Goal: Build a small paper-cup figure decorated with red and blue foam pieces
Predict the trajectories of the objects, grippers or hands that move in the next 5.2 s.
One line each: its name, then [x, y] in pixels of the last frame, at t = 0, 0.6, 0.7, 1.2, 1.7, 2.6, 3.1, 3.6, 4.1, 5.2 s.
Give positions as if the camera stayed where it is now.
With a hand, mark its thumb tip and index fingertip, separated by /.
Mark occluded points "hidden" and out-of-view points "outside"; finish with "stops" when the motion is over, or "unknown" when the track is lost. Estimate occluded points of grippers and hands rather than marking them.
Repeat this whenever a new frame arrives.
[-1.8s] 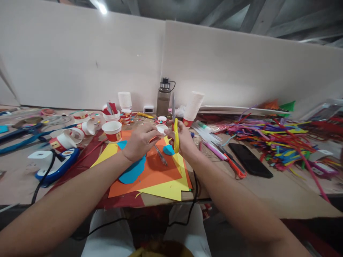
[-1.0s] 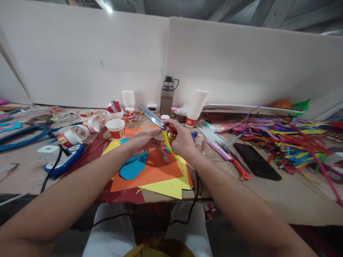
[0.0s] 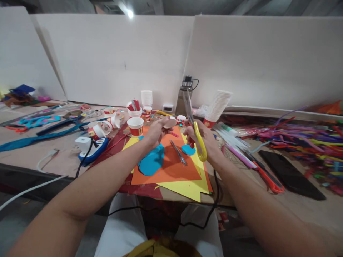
scissors with yellow and red handles: [193, 125] [189, 130] [188, 130] [183, 135] stops
white paper cup bottom: [170, 123] [166, 116] [164, 115] [162, 109] [164, 112] [165, 112] [165, 112] [164, 111] [165, 113] [166, 113]
left hand: [170, 115]/[172, 120] [163, 109]/[167, 113] [161, 107]/[166, 111] [159, 106]/[163, 106] [163, 110]/[166, 107] [163, 110]/[166, 110] [163, 111]/[165, 110] [161, 109]/[163, 109] [163, 110]/[165, 112] [163, 111]/[166, 112]
right hand: [186, 127]/[185, 124] [182, 132]/[182, 132] [182, 134]/[182, 134] [178, 140]/[180, 141] [177, 139]/[182, 143] [177, 140]/[185, 145] [178, 141]/[183, 145] [177, 140]/[185, 146] [179, 140]/[186, 148] [182, 141]/[188, 149]

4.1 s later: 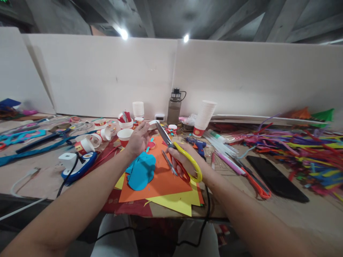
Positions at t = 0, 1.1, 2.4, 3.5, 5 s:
right hand: [167, 151]/[174, 159] [170, 151]/[176, 160] [178, 147]/[173, 139] [177, 149]/[171, 143] [180, 148]/[174, 141]

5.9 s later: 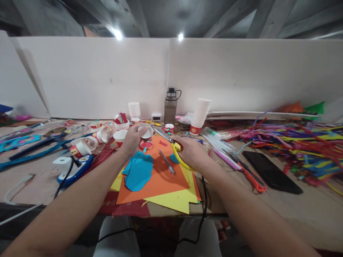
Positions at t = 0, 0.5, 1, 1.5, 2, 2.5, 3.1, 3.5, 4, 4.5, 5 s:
scissors with yellow and red handles: [173, 141] [172, 142] [173, 142] [172, 143] [180, 133] [172, 137] [180, 138] [174, 143] [176, 136] [174, 141] [175, 140]
white paper cup bottom: [147, 131] [147, 131] [147, 131] [145, 131] [155, 139] [163, 147] [152, 134] [154, 133] [154, 133] [151, 132] [150, 132]
left hand: [150, 127]/[151, 129] [150, 127]/[151, 129] [150, 127]/[151, 129] [150, 128]/[150, 130] [159, 135]/[159, 138] [169, 145]/[166, 149] [155, 133]/[156, 133] [158, 135]/[152, 132] [157, 134]/[153, 131] [154, 128]/[153, 127] [153, 128]/[152, 128]
right hand: [176, 148]/[170, 139] [177, 148]/[170, 138] [177, 148]/[171, 139] [177, 148]/[170, 141] [175, 142]/[175, 130] [176, 147]/[170, 135] [172, 154]/[167, 140] [168, 157]/[164, 145] [172, 146]/[170, 133] [180, 146]/[172, 138] [178, 147]/[172, 138]

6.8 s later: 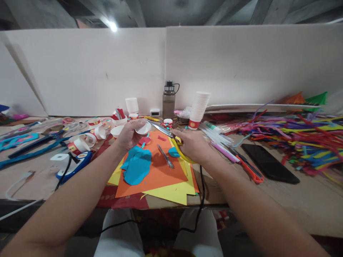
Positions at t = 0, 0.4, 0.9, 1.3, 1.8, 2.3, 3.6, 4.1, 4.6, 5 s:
scissors with yellow and red handles: [173, 136] [173, 137] [177, 130] [170, 141] [175, 135] [175, 137] [177, 136] [181, 128] stops
white paper cup bottom: [143, 127] [142, 127] [151, 128] [144, 122] [147, 124] [145, 127] [148, 127] [161, 133] [165, 136] [166, 141]
left hand: [146, 122]/[145, 124] [146, 122]/[144, 125] [154, 127]/[151, 124] [147, 124]/[145, 122] [149, 122]/[149, 120] [149, 123]/[150, 124] [150, 123]/[150, 123] [162, 132]/[155, 130] [168, 140]/[165, 136] [168, 140]/[163, 140]
right hand: [178, 141]/[170, 132] [178, 142]/[170, 133] [174, 137]/[172, 130] [167, 145]/[169, 149] [178, 141]/[173, 133] [179, 142]/[173, 132] [177, 141]/[175, 138] [170, 138]/[173, 128] [168, 140]/[171, 125] [170, 138]/[173, 125]

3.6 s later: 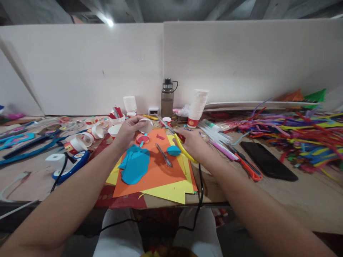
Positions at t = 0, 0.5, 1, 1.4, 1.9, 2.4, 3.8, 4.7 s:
scissors with yellow and red handles: [175, 134] [179, 126] [176, 128] [177, 126] [171, 139] [167, 144] stops
white paper cup bottom: [145, 126] [159, 131] [162, 135] [164, 139] [147, 122] stops
left hand: [148, 122]/[147, 121] [160, 130]/[153, 128] [166, 138]/[163, 134] [166, 139]/[161, 139] [148, 125]/[143, 118] [146, 120]/[142, 121] [149, 124]/[144, 125] [148, 121]/[143, 119]
right hand: [175, 139]/[173, 137] [167, 137]/[171, 126] [166, 139]/[169, 124] [167, 137]/[171, 123] [165, 144]/[170, 147] [162, 147]/[170, 156] [160, 149]/[168, 156] [162, 146]/[169, 156]

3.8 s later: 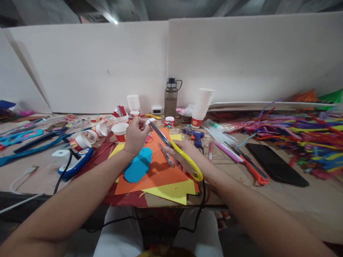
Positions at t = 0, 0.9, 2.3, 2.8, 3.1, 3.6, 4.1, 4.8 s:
scissors with yellow and red handles: [169, 143] [170, 143] [171, 143] [171, 142] [171, 141] [177, 134] [176, 136] [176, 138]
left hand: [152, 123]/[147, 124] [151, 120]/[147, 117] [153, 122]/[153, 118] [153, 121]/[152, 119] [150, 120]/[149, 119] [152, 120]/[152, 123] [152, 121]/[151, 123] [154, 123]/[154, 125]
right hand: [163, 148]/[170, 155] [165, 145]/[171, 156] [166, 146]/[173, 155] [164, 146]/[173, 156] [167, 145]/[172, 153] [176, 141]/[174, 136] [175, 143]/[174, 135] [180, 144]/[174, 135]

